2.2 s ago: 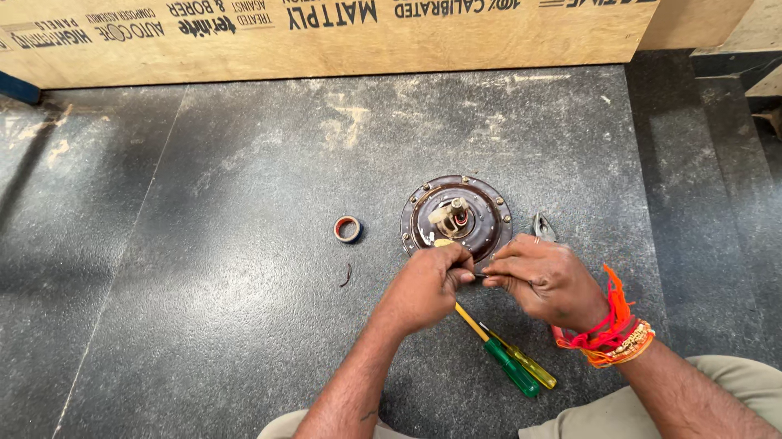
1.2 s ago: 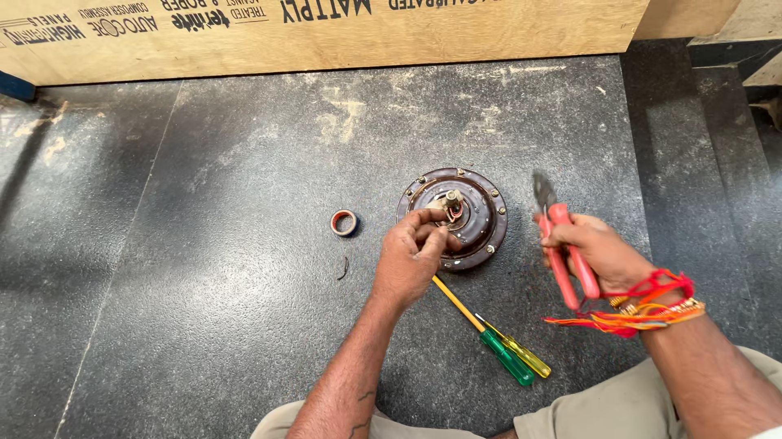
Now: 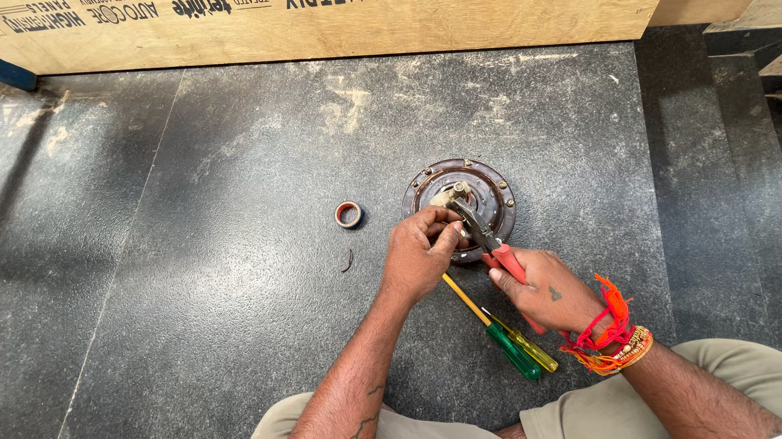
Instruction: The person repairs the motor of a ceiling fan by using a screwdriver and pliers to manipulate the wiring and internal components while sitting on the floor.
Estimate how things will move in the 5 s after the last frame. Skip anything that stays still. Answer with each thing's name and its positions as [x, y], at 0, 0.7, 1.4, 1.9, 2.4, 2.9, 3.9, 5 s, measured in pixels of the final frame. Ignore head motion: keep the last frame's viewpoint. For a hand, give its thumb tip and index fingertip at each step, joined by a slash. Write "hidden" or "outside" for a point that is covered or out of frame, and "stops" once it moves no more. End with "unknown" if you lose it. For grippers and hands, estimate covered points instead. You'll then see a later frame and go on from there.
red-handled pliers: [499, 259] [509, 249] [554, 239] [550, 230] stops
small yellow-handled screwdriver: [524, 343] [524, 343] [524, 343] [524, 343] [524, 343] [524, 343] [498, 280] [518, 225]
left hand: [456, 226]/[459, 223] [461, 214]/[439, 234] [444, 207]/[452, 207] [417, 206]/[411, 208] [417, 217]/[416, 220] [420, 223]/[419, 228] [475, 234]/[467, 227] [462, 221]/[463, 213]
right hand: [492, 275]/[501, 276] [493, 262]/[498, 278] [533, 264]/[561, 216] [511, 261]/[492, 210] [504, 253]/[522, 198] [508, 262]/[513, 209] [502, 296]/[491, 279] [506, 231]/[508, 213]

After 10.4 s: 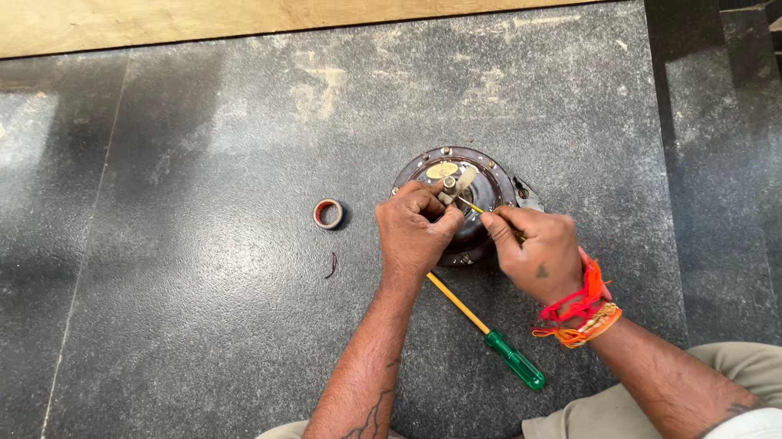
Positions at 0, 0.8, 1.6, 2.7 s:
small yellow-handled screwdriver: [496, 222] [493, 219] [494, 221] [511, 215]

